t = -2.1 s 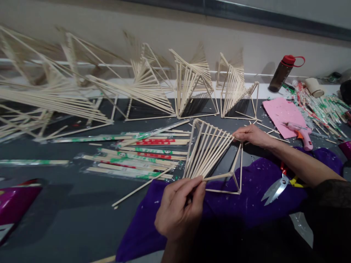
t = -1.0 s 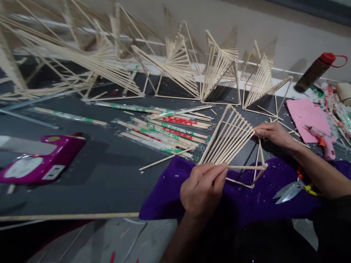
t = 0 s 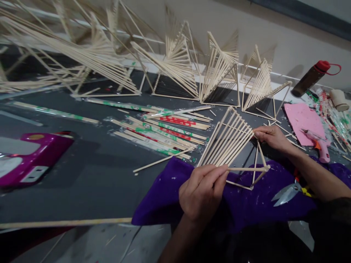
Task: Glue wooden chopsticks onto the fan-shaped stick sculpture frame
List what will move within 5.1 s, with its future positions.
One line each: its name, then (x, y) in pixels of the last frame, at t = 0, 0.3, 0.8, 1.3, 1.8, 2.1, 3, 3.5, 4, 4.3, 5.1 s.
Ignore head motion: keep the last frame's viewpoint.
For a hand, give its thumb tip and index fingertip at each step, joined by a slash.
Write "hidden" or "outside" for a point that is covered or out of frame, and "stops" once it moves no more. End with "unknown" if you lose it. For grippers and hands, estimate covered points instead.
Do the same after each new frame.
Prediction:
fan-shaped stick sculpture frame: (231, 145) (232, 145) (235, 149) (235, 147) (239, 139) (239, 138) (243, 141) (243, 141) (241, 139) (240, 139) (249, 134)
left hand: (221, 168)/(226, 167) (222, 167)/(227, 166) (228, 170)/(232, 168) (227, 169)/(230, 167) (245, 161)/(247, 153) (250, 163)/(252, 154) (227, 156)/(221, 140) (258, 147)/(251, 143) (252, 139)/(253, 138) (251, 139)/(251, 137) (257, 133)/(260, 135)
right hand: (253, 134)/(248, 136) (255, 132)/(248, 132) (274, 139)/(264, 137) (264, 178)/(255, 161) (269, 143)/(260, 134) (271, 140)/(263, 131) (274, 137)/(265, 129) (273, 120)/(261, 118) (271, 139)/(274, 113) (269, 146)/(275, 119) (296, 147)/(293, 140)

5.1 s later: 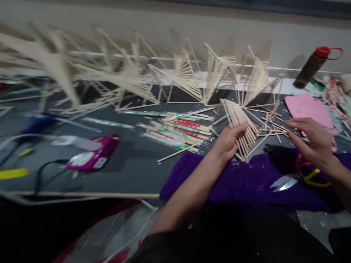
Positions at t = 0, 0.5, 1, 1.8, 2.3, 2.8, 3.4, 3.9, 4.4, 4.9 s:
fan-shaped stick sculpture frame: (242, 126) (241, 125) (232, 128) (238, 128) (240, 129) (238, 128) (237, 126) (237, 124) (239, 126) (238, 127)
left hand: (250, 124)/(254, 126) (252, 127)/(252, 128) (250, 127)/(252, 129) (249, 127)/(250, 126) (248, 128)/(251, 125) (246, 127)/(249, 124) (249, 130)/(248, 129) (253, 132)/(250, 130) stops
right hand: (287, 134)/(282, 127) (258, 140)/(252, 139) (255, 138)/(252, 140) (258, 134)/(255, 134) (278, 138)/(273, 139) (295, 124)/(291, 126) (299, 125)/(294, 128) (312, 142)/(307, 145) (302, 144)/(298, 146) (293, 146)/(290, 148)

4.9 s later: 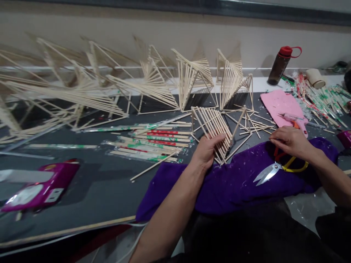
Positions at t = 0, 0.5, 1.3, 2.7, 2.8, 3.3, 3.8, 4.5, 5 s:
white cable: (134, 226) (134, 226) (134, 226) hidden hidden hidden hidden (142, 178) (142, 178)
right hand: (271, 140)/(270, 142) (267, 145)/(266, 146) (267, 146)/(265, 148) (265, 150)/(263, 152) (265, 150)/(263, 152) (268, 152)/(267, 153) (269, 153)/(267, 153) (262, 141)/(260, 143) (231, 140)/(233, 139)

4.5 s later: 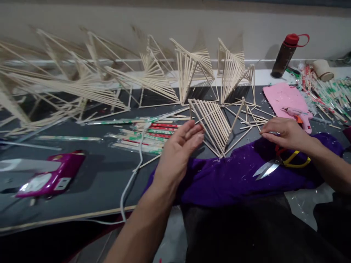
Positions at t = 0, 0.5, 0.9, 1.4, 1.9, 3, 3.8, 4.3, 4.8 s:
fan-shaped stick sculpture frame: (215, 125) (215, 123) (215, 122) (215, 122) (215, 123) (217, 123) (191, 116) (193, 120) (193, 122)
bunch of short stick offcuts: (254, 120) (254, 120) (254, 120) (254, 120) (254, 120) (254, 120) (252, 119) (246, 118) (244, 119)
left hand: (205, 134)/(198, 122) (223, 128)/(223, 129) (227, 130)/(226, 127) (230, 131)/(228, 127) (230, 130)/(229, 127) (233, 129)/(229, 127) (199, 120)/(198, 120) (203, 125)/(204, 124) (202, 128)/(204, 128)
right hand: (263, 136)/(261, 138) (231, 134)/(232, 134) (230, 133)/(232, 135) (230, 133)/(232, 136) (229, 132)/(233, 136) (231, 131)/(233, 136) (256, 130)/(255, 121) (246, 109)/(242, 108) (239, 108)/(240, 107)

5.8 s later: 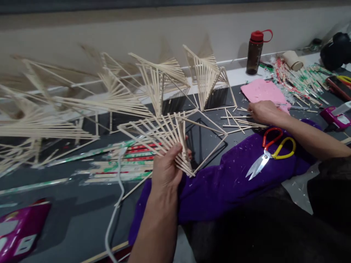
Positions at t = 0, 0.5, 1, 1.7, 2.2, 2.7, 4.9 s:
fan-shaped stick sculpture frame: (173, 137) (170, 134) (170, 137) (180, 140) (160, 136) (165, 143) (196, 130)
bunch of short stick offcuts: (242, 120) (232, 124) (239, 129) (235, 120) (239, 120) (242, 122) (238, 121)
left hand: (184, 143)/(185, 140) (186, 145)/(184, 142) (188, 146)/(185, 144) (192, 143)/(190, 143) (173, 150)/(172, 145) (176, 151)/(175, 150) unknown
right hand: (253, 111)/(250, 110) (241, 123)/(239, 123) (249, 126)/(248, 118) (246, 116)/(244, 116) (254, 114)/(243, 112) (222, 134)/(219, 128) (257, 78)/(262, 83)

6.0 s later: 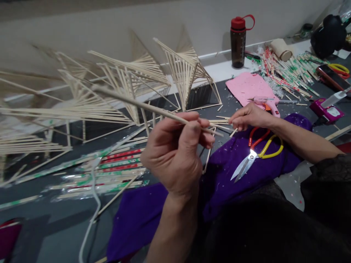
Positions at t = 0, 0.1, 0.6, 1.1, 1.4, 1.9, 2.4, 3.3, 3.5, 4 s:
wooden chopstick: (235, 131) (237, 127) (247, 115) (249, 115) (240, 107) (264, 106) (241, 155) (210, 127) (208, 133) (213, 132)
wooden chopstick: (156, 110) (190, 123) (229, 136) (244, 121) (236, 115) (263, 109) (242, 158) hidden hidden hidden
left hand: (200, 118)/(198, 118) (207, 129)/(208, 127) (233, 139)/(235, 139) (245, 125)/(246, 128) (240, 118)/(241, 121) (255, 117)/(258, 117) (229, 175)/(237, 168) (156, 176)/(166, 168) (160, 164)/(169, 164) (134, 211)/(140, 231)
right hand: (232, 124)/(229, 125) (230, 118)/(228, 119) (236, 99)/(236, 102) (235, 87)/(237, 94) (350, 16)/outside (291, 180)/(279, 185) (250, 142)/(246, 135) (216, 113)/(224, 108) (216, 120)/(223, 114) (222, 119)/(226, 114)

